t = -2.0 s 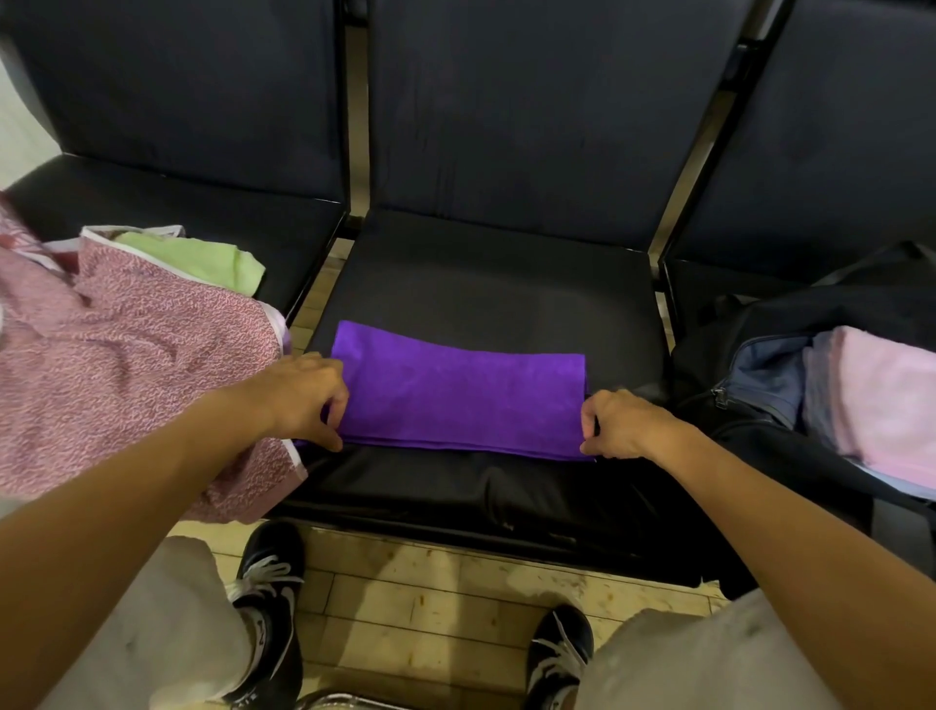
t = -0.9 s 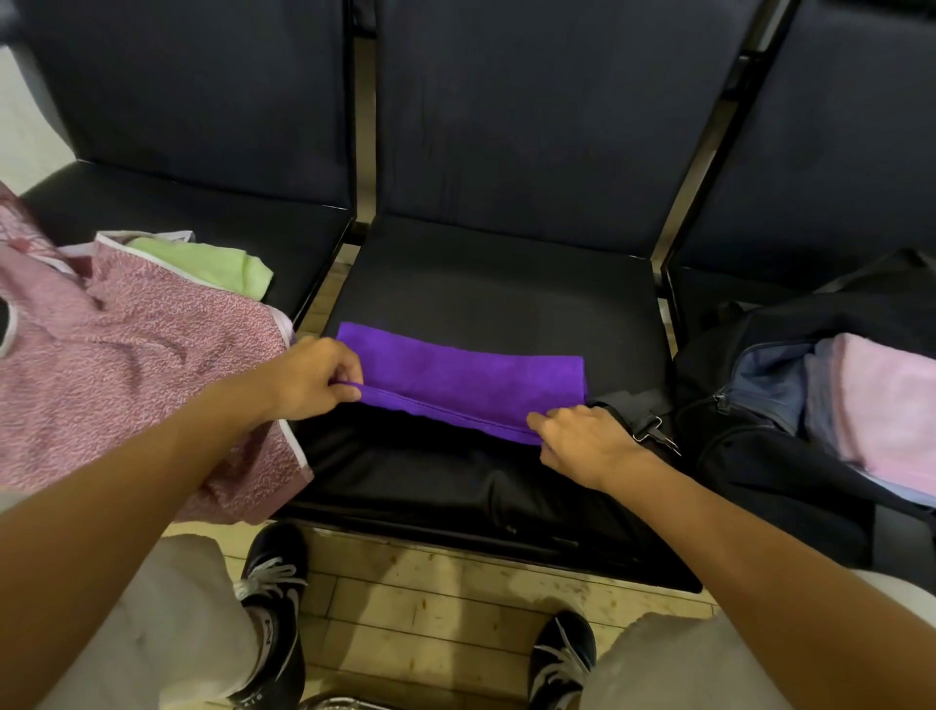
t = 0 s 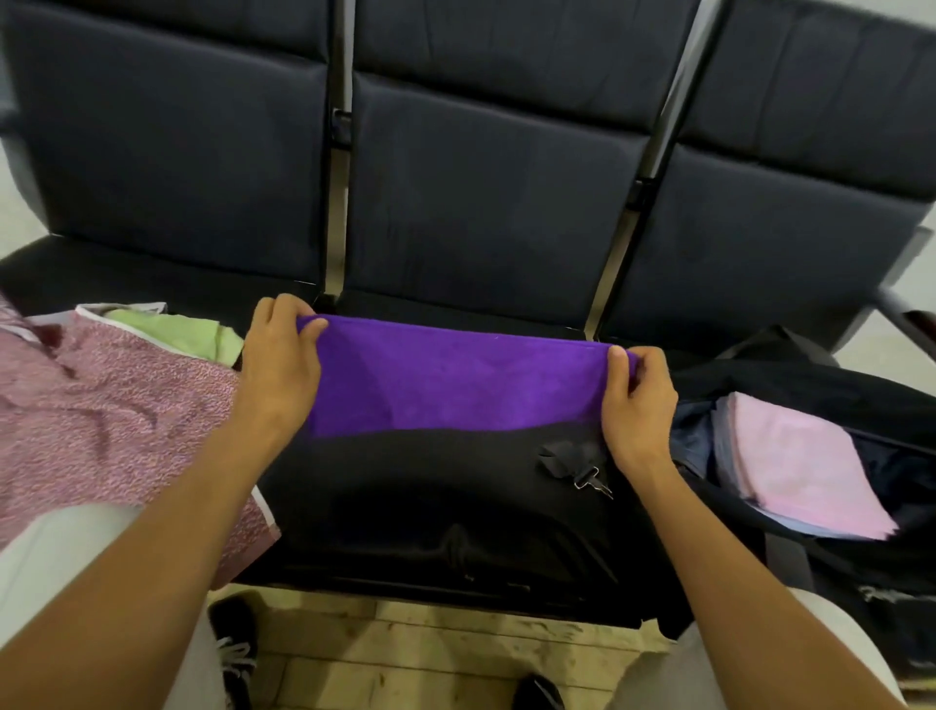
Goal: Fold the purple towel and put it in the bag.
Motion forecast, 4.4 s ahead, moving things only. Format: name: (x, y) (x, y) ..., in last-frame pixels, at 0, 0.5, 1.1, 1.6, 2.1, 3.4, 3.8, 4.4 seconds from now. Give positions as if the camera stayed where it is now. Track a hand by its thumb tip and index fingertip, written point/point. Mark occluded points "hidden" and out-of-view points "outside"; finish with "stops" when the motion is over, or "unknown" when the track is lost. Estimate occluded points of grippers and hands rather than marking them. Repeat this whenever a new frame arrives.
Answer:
purple towel: (458, 381) (473, 391) (455, 398) (455, 400) (437, 407) (440, 396) (437, 398) (434, 401)
left hand: (314, 315)/(311, 313) (369, 319)/(371, 330) (442, 344)/(448, 332) (443, 359)/(459, 337) (445, 352)/(452, 343) (441, 344)/(443, 331) (441, 348)/(444, 329) (438, 347)/(436, 337)
right hand: (619, 346)/(615, 359) (592, 338)/(588, 362) (479, 351)/(475, 340) (463, 348)/(456, 335) (458, 350)/(448, 342) (458, 349)/(455, 330) (453, 352)/(449, 333) (458, 351)/(458, 337)

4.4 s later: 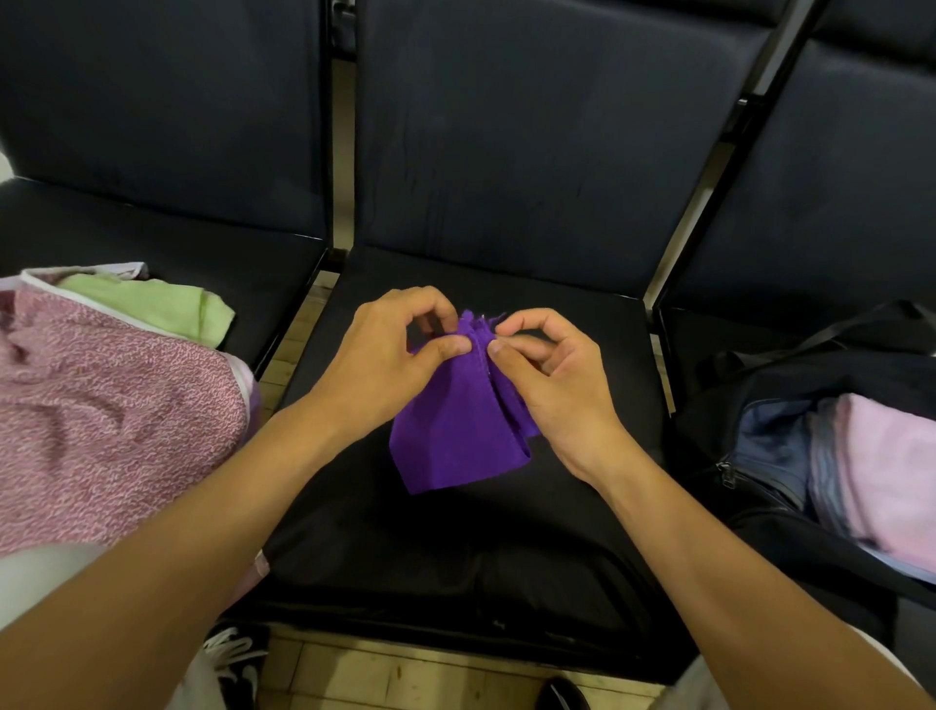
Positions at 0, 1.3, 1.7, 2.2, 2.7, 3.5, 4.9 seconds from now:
purple towel: (459, 417) (465, 374) (451, 363) (461, 350) (498, 374) (481, 345) (483, 361)
left hand: (467, 342)/(464, 329) (392, 264)/(396, 266) (388, 259)/(389, 254) (404, 263)/(387, 250) (432, 299)/(446, 308) (402, 269)/(418, 267) (436, 323)/(436, 317)
right hand: (493, 348)/(494, 329) (540, 310)/(565, 298) (525, 345)/(534, 322) (542, 318)/(548, 290) (579, 291)/(558, 308) (550, 296)/(545, 346) (541, 332)/(538, 322)

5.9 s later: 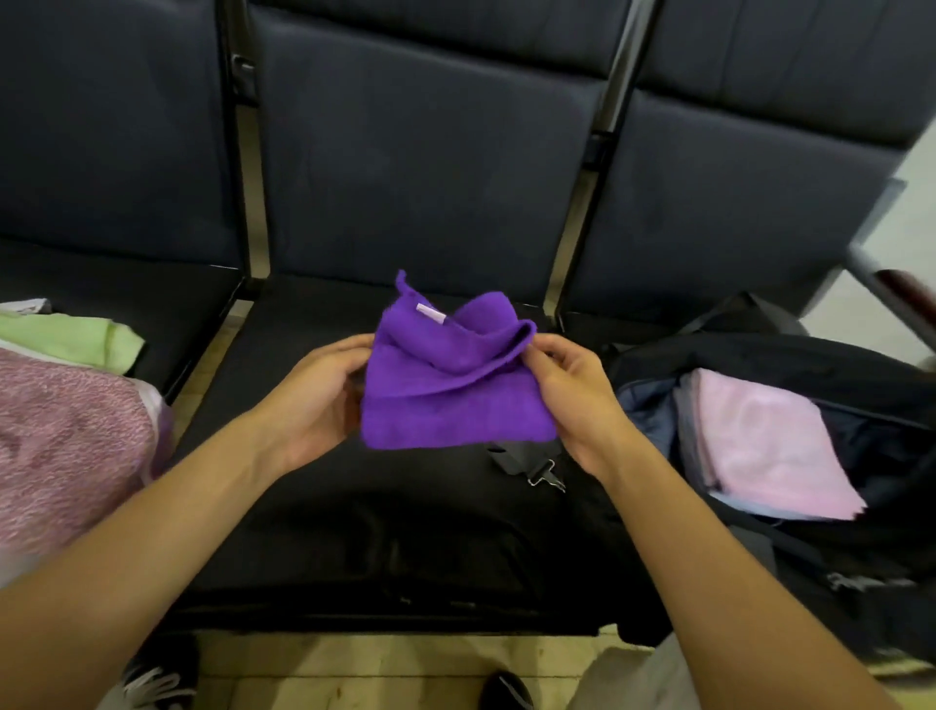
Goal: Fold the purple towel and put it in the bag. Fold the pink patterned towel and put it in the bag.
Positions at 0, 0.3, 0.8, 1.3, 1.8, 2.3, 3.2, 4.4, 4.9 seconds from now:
purple towel: (453, 381) (614, 427) (774, 443) (793, 427) (787, 432) (774, 431) (789, 448) stops
pink patterned towel: (61, 447) (61, 447) (61, 447) (61, 447) (61, 447) (61, 447) (61, 447) outside outside
left hand: (389, 355)/(417, 346) (517, 386)/(535, 391) (698, 379)/(704, 391) (715, 402)/(716, 385) (739, 423)/(741, 384) (752, 429)/(744, 386) (659, 369)/(648, 328) (86, 524)/(64, 478) (72, 575)/(46, 554)
right hand: (519, 346)/(503, 345) (663, 371)/(646, 388) (825, 410)/(800, 434) (847, 419)/(818, 406) (828, 434)/(813, 410) (759, 420)/(770, 390) (684, 369)/(688, 332) (111, 516)/(126, 463) (75, 537)/(77, 504)

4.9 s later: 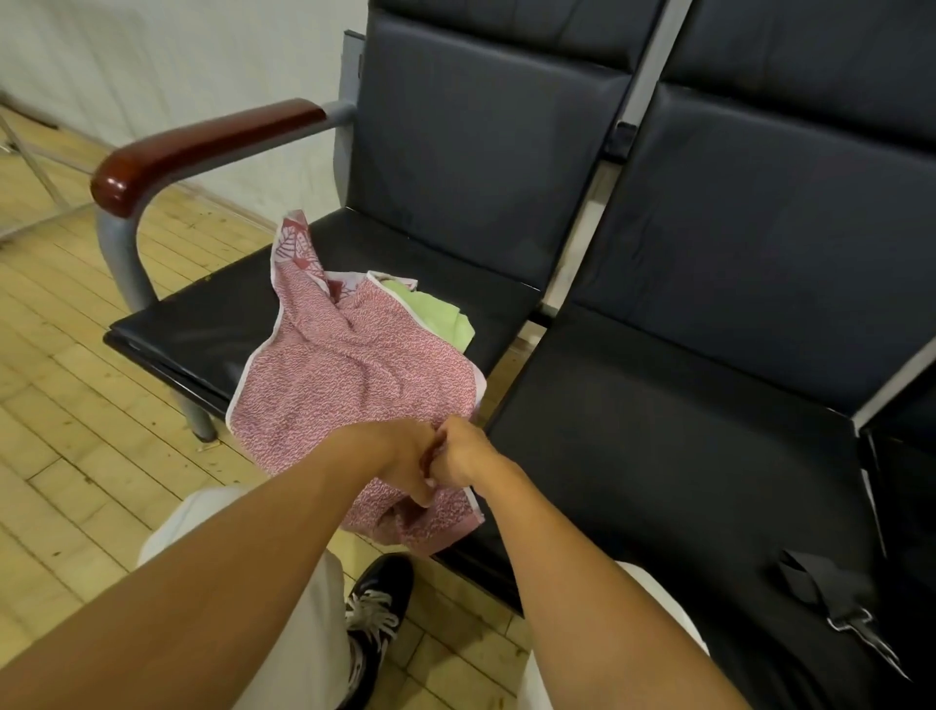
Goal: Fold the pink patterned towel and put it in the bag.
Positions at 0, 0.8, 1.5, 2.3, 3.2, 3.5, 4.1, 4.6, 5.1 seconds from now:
pink patterned towel: (355, 388) (357, 383) (369, 386) (496, 372) hidden hidden outside outside (914, 420)
left hand: (428, 499)/(423, 477) (418, 425)/(412, 426) (463, 373)/(463, 374) (746, 294)/(718, 244) unknown
right hand: (428, 470)/(430, 445) (409, 410)/(441, 392) (493, 332)/(486, 311) (677, 280)/(700, 309) unknown

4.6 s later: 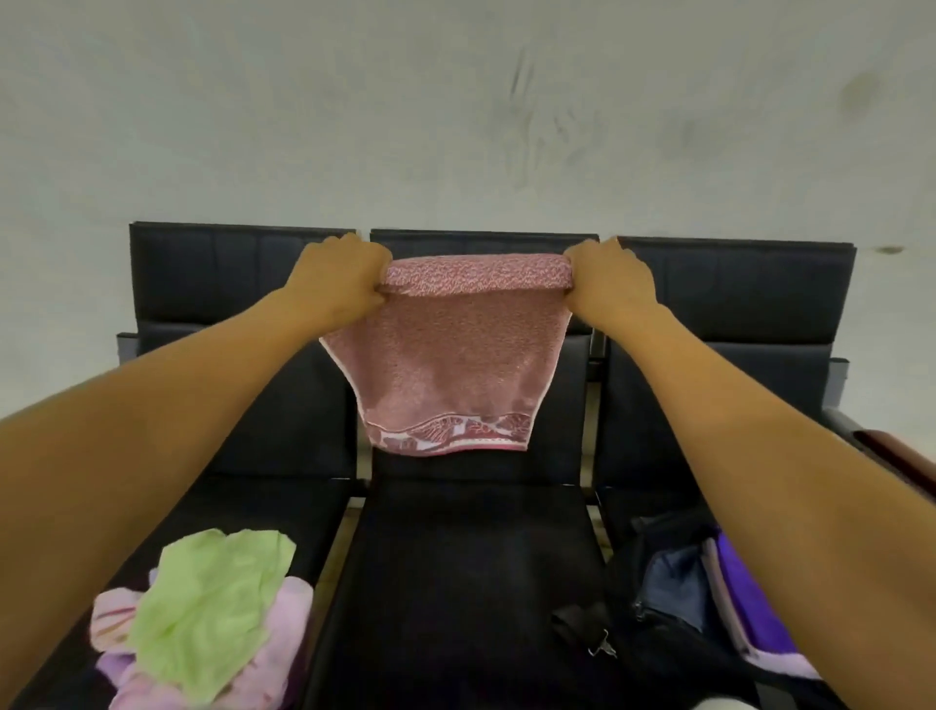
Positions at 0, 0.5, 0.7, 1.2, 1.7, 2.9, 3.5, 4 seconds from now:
pink patterned towel: (450, 354) (438, 558) (433, 650) (433, 691) (437, 682) stops
left hand: (375, 287)/(369, 287) (365, 553)/(338, 555) (356, 652)/(362, 631) outside/(374, 679) outside/(353, 695) (394, 695)/(382, 642) (401, 671)/(382, 636) (381, 618)/(372, 623)
right hand: (580, 289)/(578, 288) (519, 576)/(540, 556) (544, 672)/(544, 639) outside/(532, 663) outside/(528, 651) (521, 638)/(518, 642) (521, 594)/(517, 603) (530, 600)/(518, 602)

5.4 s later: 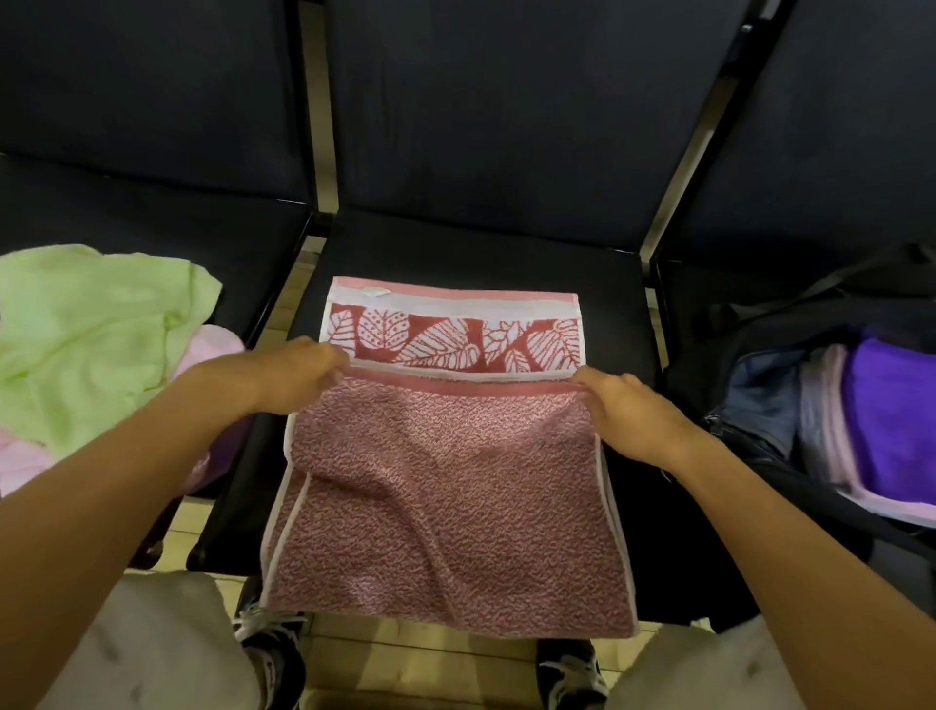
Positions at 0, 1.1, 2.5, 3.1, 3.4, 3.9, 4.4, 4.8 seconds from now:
pink patterned towel: (453, 476) (452, 406) (449, 376) (453, 313) (438, 355) (446, 345) (436, 270) (433, 370)
left hand: (328, 380)/(344, 389) (328, 268)/(332, 269) (323, 256)/(319, 252) (221, 166)/(231, 162) (148, 198)/(157, 172) (194, 206)/(221, 177) (128, 178)/(142, 126) (139, 174)/(154, 141)
right hand: (583, 395)/(569, 391) (592, 294)/(583, 300) (594, 272)/(595, 267) (710, 219)/(707, 217) (730, 269)/(774, 220) (710, 252)/(716, 254) (731, 231)/(750, 215) (719, 233)/(710, 235)

